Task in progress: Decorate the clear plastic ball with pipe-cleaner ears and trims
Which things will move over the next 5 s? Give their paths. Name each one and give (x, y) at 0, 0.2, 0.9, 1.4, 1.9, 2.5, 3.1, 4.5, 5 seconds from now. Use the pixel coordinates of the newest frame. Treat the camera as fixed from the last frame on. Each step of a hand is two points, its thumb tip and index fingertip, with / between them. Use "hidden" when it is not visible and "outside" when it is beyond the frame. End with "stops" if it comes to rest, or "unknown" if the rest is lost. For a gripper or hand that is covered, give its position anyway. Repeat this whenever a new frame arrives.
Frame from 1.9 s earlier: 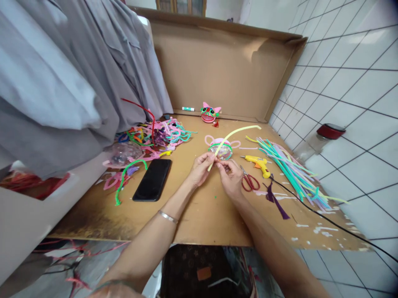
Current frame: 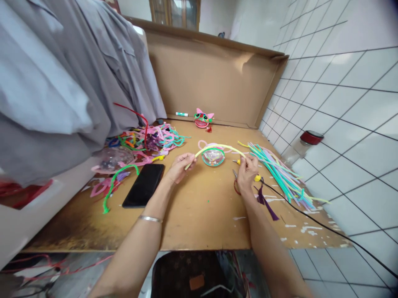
pale yellow pipe cleaner: (217, 146) (215, 144) (208, 145) (206, 142) (212, 145) (211, 145) (212, 143) (217, 147) (214, 149)
left hand: (196, 157)/(195, 162) (196, 155)/(194, 160) (196, 159)/(196, 163) (202, 159)/(197, 162) (207, 162)/(203, 165) (207, 161)/(202, 165) (209, 164)/(205, 165) (213, 170)/(212, 175) (203, 165)/(202, 173)
right hand: (243, 157)/(238, 160) (239, 158)/(234, 163) (226, 163)/(227, 170) (218, 167)/(217, 165) (206, 172)/(209, 173) (205, 174)/(208, 173) (207, 172)/(211, 165) (207, 173)/(213, 157) (214, 167)/(221, 156)

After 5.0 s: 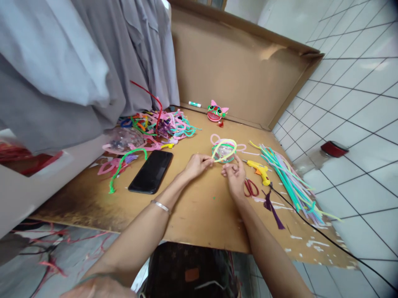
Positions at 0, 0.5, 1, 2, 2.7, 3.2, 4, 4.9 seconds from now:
pale yellow pipe cleaner: (228, 147) (224, 161) (221, 157) (219, 157) (224, 156) (225, 160) (227, 158) (217, 140)
red-handled scissors: (250, 186) (250, 186) (250, 186) (250, 186) hidden hidden (247, 184) (235, 159)
left hand: (214, 161)/(211, 169) (211, 166)/(208, 167) (209, 154)/(207, 154) (207, 151)/(204, 152) (208, 156)/(209, 154) (210, 165)/(210, 163) (213, 164)/(211, 164) (207, 151)/(204, 151)
right hand: (226, 165)/(233, 155) (238, 161)/(238, 159) (235, 161)/(236, 158) (230, 165)/(230, 159) (239, 161)/(241, 159) (239, 161)/(241, 162) (249, 190)/(248, 186) (243, 162)/(223, 155)

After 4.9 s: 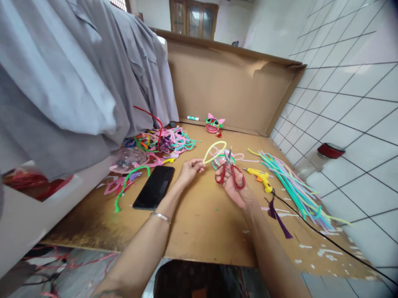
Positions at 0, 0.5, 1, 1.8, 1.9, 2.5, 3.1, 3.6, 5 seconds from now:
pale yellow pipe cleaner: (215, 151) (222, 163) (227, 166) (232, 168) (231, 167) (213, 147) (233, 159) (241, 161) (236, 177)
red-handled scissors: (229, 171) (236, 173) (244, 173) (249, 177) (248, 177) (230, 191) (234, 213) stops
left hand: (206, 163)/(204, 163) (212, 170)/(210, 169) (214, 176)/(217, 178) (217, 179)/(222, 180) (216, 177)/(220, 178) (210, 163)/(208, 163) (222, 175)/(215, 172) (224, 178)/(222, 174) (226, 191)/(224, 190)
right hand: (239, 172)/(221, 166) (244, 168)/(228, 165) (250, 164)/(240, 168) (251, 165)/(243, 171) (248, 166)/(242, 172) (229, 195)/(227, 183) (227, 183)/(223, 181) (223, 171)/(226, 176) (252, 161)/(250, 166)

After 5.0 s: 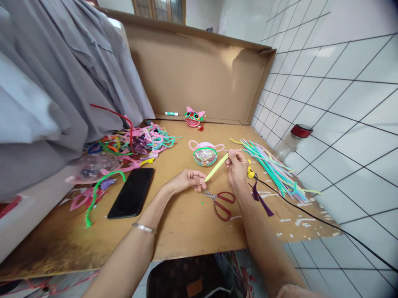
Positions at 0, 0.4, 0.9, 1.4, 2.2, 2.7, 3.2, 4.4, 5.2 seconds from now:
pale yellow pipe cleaner: (216, 167) (217, 164) (209, 176) (198, 182) (212, 179) (201, 165) (199, 163) (190, 161) (191, 160)
short pale yellow pipe cleaner piece: hidden hidden hidden hidden (189, 173) (186, 161) (187, 170) stops
left hand: (207, 183)/(207, 182) (206, 178)/(205, 179) (201, 175)/(207, 171) (205, 173)/(205, 179) (194, 160)/(195, 162) (202, 164)/(200, 168) (199, 160)/(197, 165) (176, 149)/(173, 158) (172, 153)/(171, 159)
right hand: (230, 150)/(229, 154) (233, 149)/(233, 156) (218, 155)/(218, 156) (201, 166)/(203, 164) (201, 166)/(204, 170) (200, 166)/(204, 171) (202, 166)/(205, 169) (200, 168)/(204, 172) (204, 164)/(209, 170)

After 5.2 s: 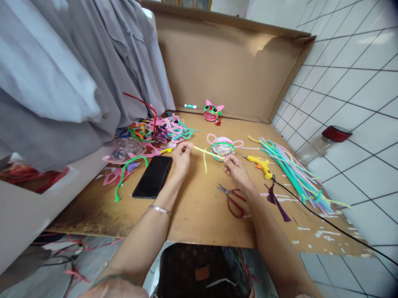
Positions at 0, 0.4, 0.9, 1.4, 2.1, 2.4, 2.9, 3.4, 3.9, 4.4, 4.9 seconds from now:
pale yellow pipe cleaner: (209, 153) (208, 153) (212, 161) (220, 156) (224, 152) (225, 153) (225, 152) (226, 152) (218, 154) (214, 153) (219, 152)
short pale yellow pipe cleaner piece: (205, 161) (204, 161) (204, 162) (204, 164) (204, 153) (204, 153) (204, 153) (205, 152) (205, 164) stops
left hand: (192, 144)/(190, 150) (193, 144)/(190, 151) (201, 144)/(196, 149) (206, 149)/(202, 152) (217, 159)/(215, 161) (218, 159)/(215, 161) (217, 160)/(217, 162) (217, 160)/(218, 160) (208, 157)/(209, 160) (206, 153)/(207, 155) (212, 152)/(212, 154)
right hand: (222, 158)/(226, 166) (224, 157)/(229, 168) (218, 166)/(215, 174) (217, 166)/(222, 168) (224, 158)/(228, 160) (224, 158)/(227, 159) (224, 157)/(228, 160) (223, 157)/(228, 160) (225, 158)/(230, 153) (224, 156)/(222, 142) (222, 157)/(221, 146)

